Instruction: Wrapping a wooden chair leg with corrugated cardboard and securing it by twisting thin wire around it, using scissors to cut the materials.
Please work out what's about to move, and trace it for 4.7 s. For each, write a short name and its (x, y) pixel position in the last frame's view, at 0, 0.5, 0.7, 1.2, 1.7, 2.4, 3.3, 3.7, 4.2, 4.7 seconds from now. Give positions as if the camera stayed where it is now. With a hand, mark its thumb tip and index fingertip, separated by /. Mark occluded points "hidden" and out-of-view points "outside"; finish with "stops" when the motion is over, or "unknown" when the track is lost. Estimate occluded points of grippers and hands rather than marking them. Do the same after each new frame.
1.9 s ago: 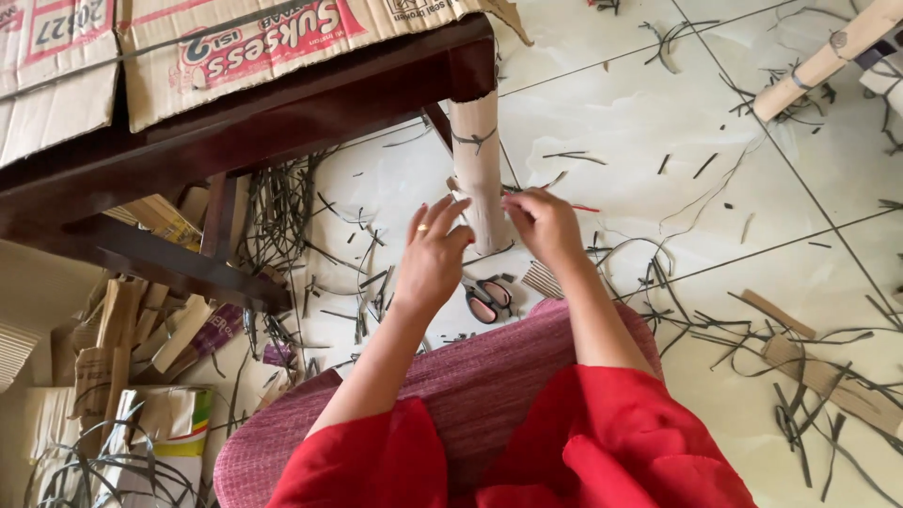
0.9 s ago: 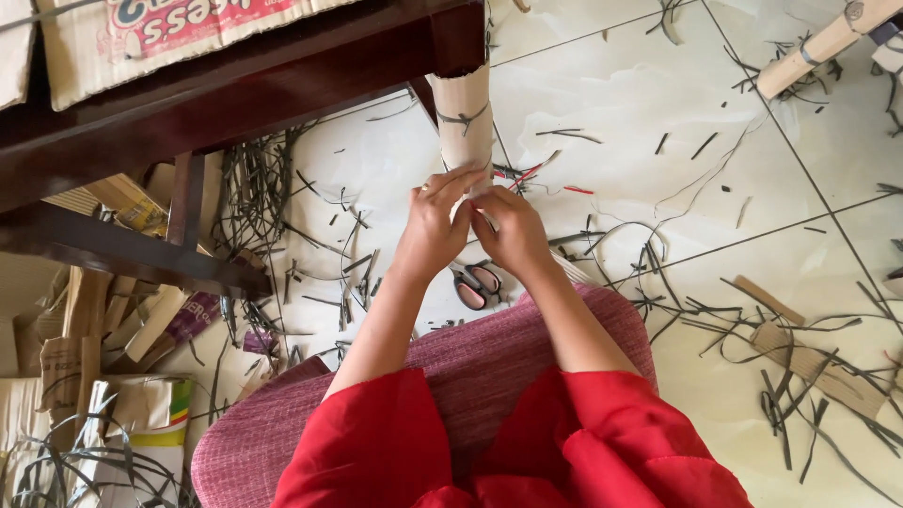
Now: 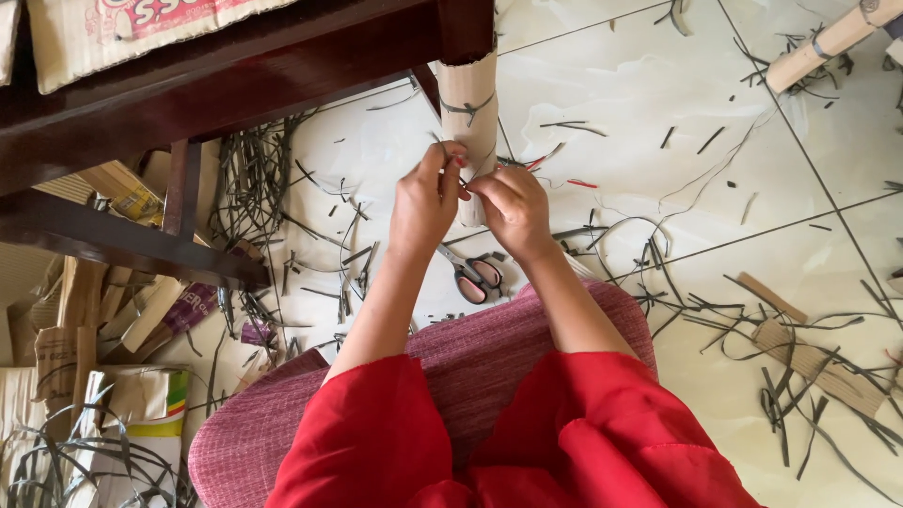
thin dark tie strip: (461, 181) (451, 178) (461, 180) (459, 163) (450, 162) (457, 165) (468, 161) stops
left hand: (455, 163)/(461, 153) (431, 161)/(417, 137) (455, 181)/(461, 182) (398, 168)/(410, 165) (394, 168)/(410, 166) (388, 154)/(407, 158) (462, 165)/(461, 163) stops
right hand: (474, 177)/(467, 186) (469, 182)/(462, 185) (466, 191)/(463, 191) (517, 155)/(513, 157) (478, 182)/(478, 191) (490, 176)/(496, 168) (472, 160)/(507, 154) (476, 172)/(493, 168) (479, 172)/(487, 172) (468, 164)/(467, 169)

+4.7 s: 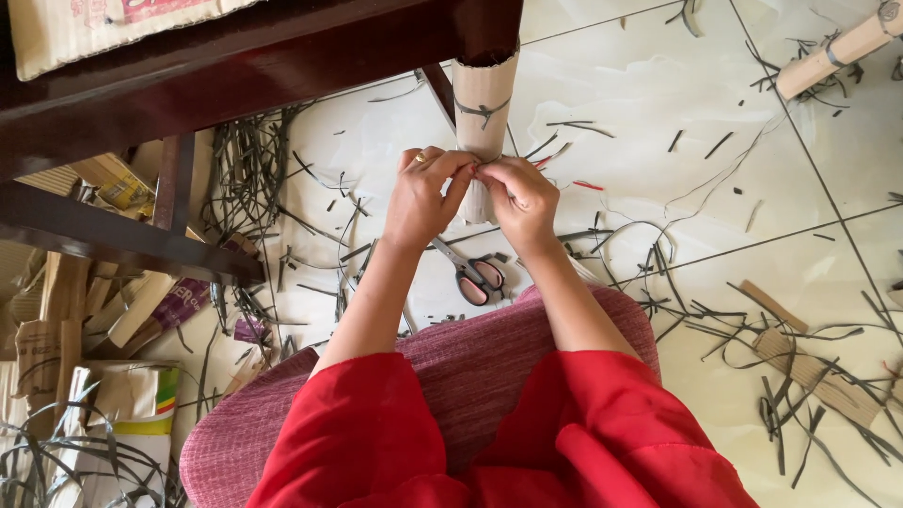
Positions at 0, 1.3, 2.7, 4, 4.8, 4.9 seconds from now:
left hand: (473, 167)/(474, 167) (463, 180)/(444, 165) (465, 173)/(464, 164) (463, 178)/(464, 168) (466, 189)/(461, 179) (468, 189)/(472, 174)
right hand: (476, 166)/(475, 171) (481, 177)/(476, 177) (479, 167)/(480, 168) (469, 183)/(475, 185) (480, 175)/(488, 163) (485, 177)/(492, 166)

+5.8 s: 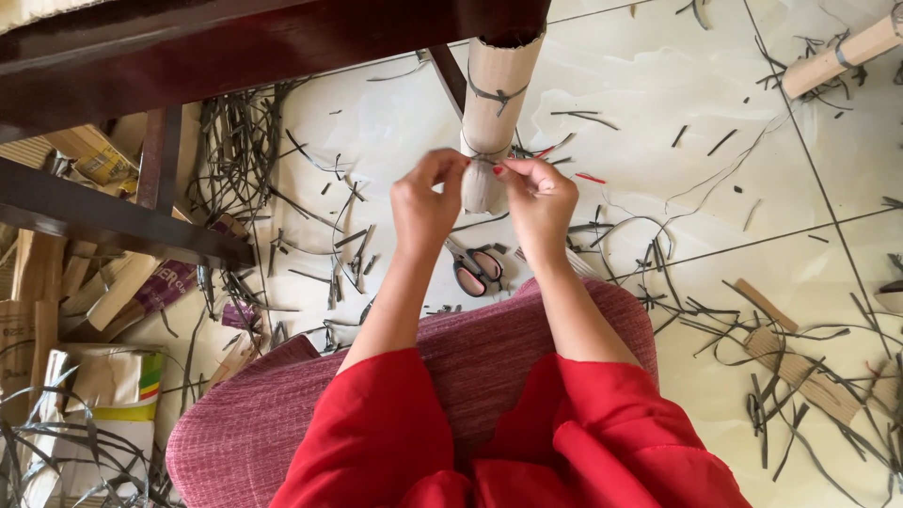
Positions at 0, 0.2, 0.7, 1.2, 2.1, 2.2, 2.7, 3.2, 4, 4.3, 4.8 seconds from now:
black-handled scissors: (470, 265) (470, 265) (470, 265) (468, 275) (563, 228) (554, 229) (540, 221) (534, 244) (560, 383) (529, 358) (469, 279)
left hand: (461, 164)/(465, 161) (442, 156)/(444, 152) (423, 227)/(410, 208) (463, 204)/(455, 197) (460, 194)/(473, 196) (458, 197)/(470, 198) (457, 199)/(471, 202) (406, 224)/(417, 218) (395, 279)/(407, 271) (398, 261)/(410, 247) (355, 241)/(375, 235)
right hand: (500, 165)/(501, 160) (529, 163)/(529, 159) (473, 238)/(488, 221) (468, 266)/(483, 244) (568, 257)/(581, 253) (560, 256)/(576, 254) (535, 238)/(557, 244) (523, 240)/(535, 252) (599, 322)/(592, 288) (596, 297)/(590, 277) (510, 273)/(514, 253)

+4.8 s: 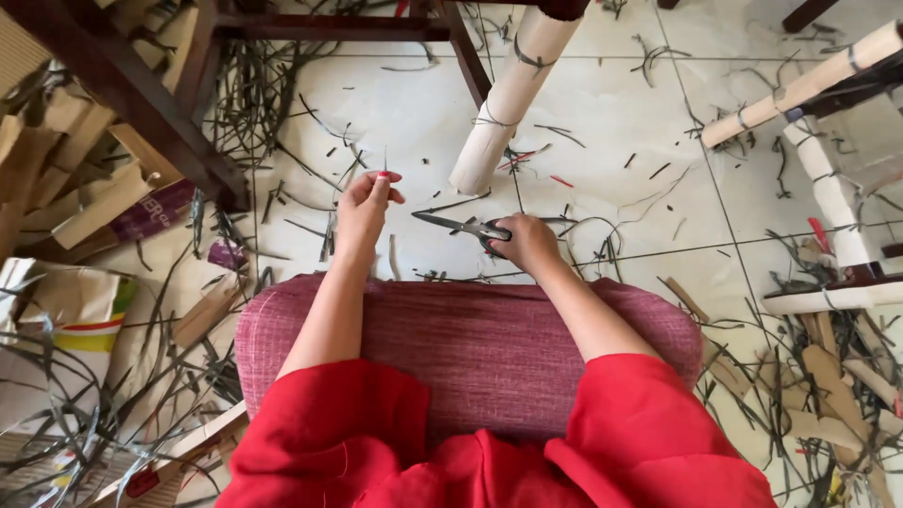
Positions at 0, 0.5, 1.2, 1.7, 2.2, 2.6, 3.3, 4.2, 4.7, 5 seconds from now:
black-handled scissors: (473, 229) (476, 241) (455, 244) (458, 251) (455, 256) (451, 257) (451, 257) (459, 277) (435, 272) (435, 272)
left hand: (381, 179)/(398, 177) (416, 159)/(425, 151) (402, 158)/(415, 145) (425, 209)/(408, 194) (383, 234)/(363, 199) (401, 213)/(392, 198) (378, 210)/(362, 188) (444, 235)/(444, 230) (432, 208)/(437, 199) (434, 161)/(447, 145)
right hand: (494, 245)/(498, 229) (491, 251)/(497, 242) (466, 266)/(485, 259) (479, 272)/(485, 263) (475, 279)/(477, 266) (473, 283)/(475, 270) (471, 281)/(476, 271) (482, 299)/(485, 299) (425, 278)/(437, 232) (406, 238)/(409, 205)

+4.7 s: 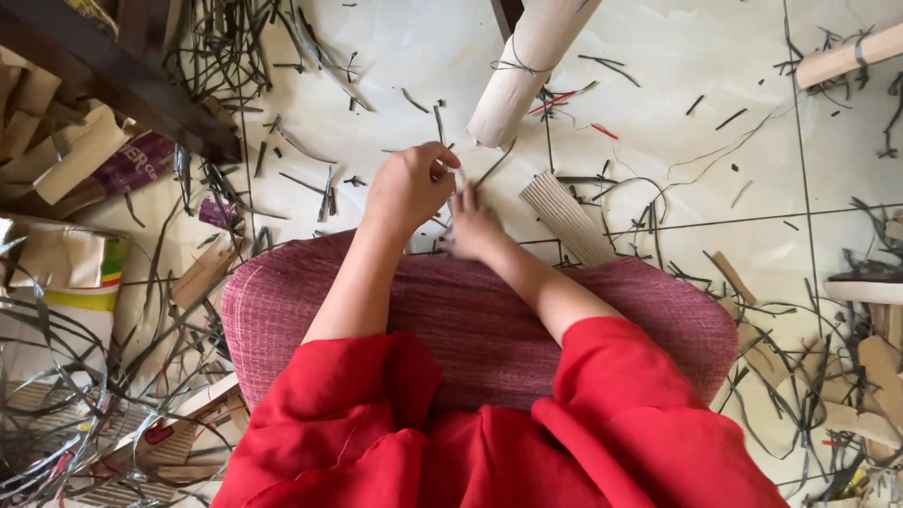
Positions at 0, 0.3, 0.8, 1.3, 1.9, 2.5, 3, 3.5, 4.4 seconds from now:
thin dark tie strip: (494, 165) (494, 161) (493, 154) (508, 137) (627, 96) (546, 113) (571, 112) (540, 111) (482, 114)
left hand: (447, 181)/(453, 169) (448, 129)/(465, 108) (471, 133)/(483, 115) (438, 110)/(440, 99) (444, 115)/(443, 102) (432, 138)/(423, 115) (438, 145)/(439, 120) (424, 185)/(408, 148) (450, 120)/(443, 123)
right hand: (439, 249)/(455, 196) (419, 203)/(423, 163) (481, 197)/(498, 189) (576, 164)/(567, 158) (675, 115)/(673, 105) (554, 112)/(549, 110) (592, 109)/(585, 103) (565, 107)/(554, 98) (560, 110)/(557, 117)

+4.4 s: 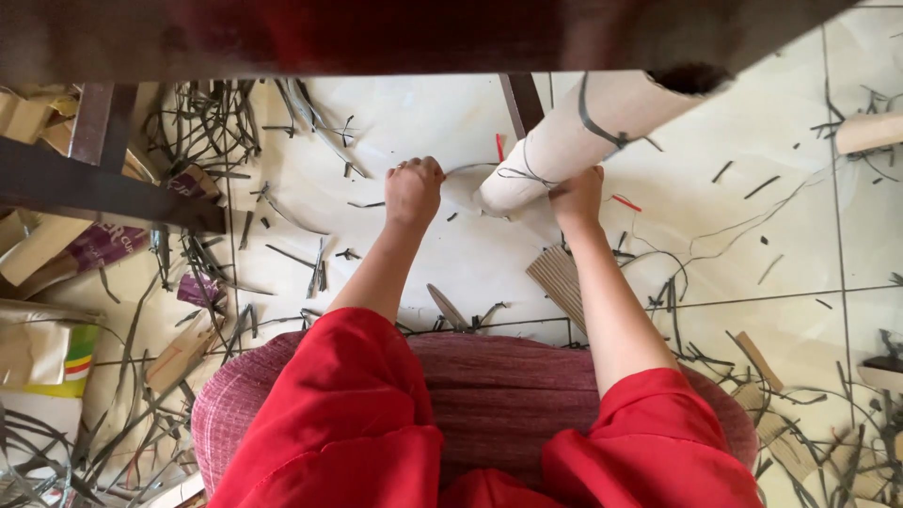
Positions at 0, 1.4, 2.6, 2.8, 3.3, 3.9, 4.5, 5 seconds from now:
thin dark tie strip: (477, 165) (493, 223) (475, 213) (476, 212) (492, 202) (497, 224) (501, 217) (491, 212)
left hand: (441, 177)/(433, 181) (488, 227)/(489, 218) (473, 228)/(473, 217) (470, 228)/(477, 223) (445, 202)/(455, 211) (487, 224)/(485, 226) (495, 218)/(495, 222) (486, 217)/(484, 215)
right hand: (559, 173)/(556, 180) (491, 245)/(488, 245) (481, 223)/(480, 224) (483, 227)/(482, 224) (524, 204)/(526, 204) (504, 234)/(504, 231) (501, 235)/(502, 232) (489, 234)/(491, 219)

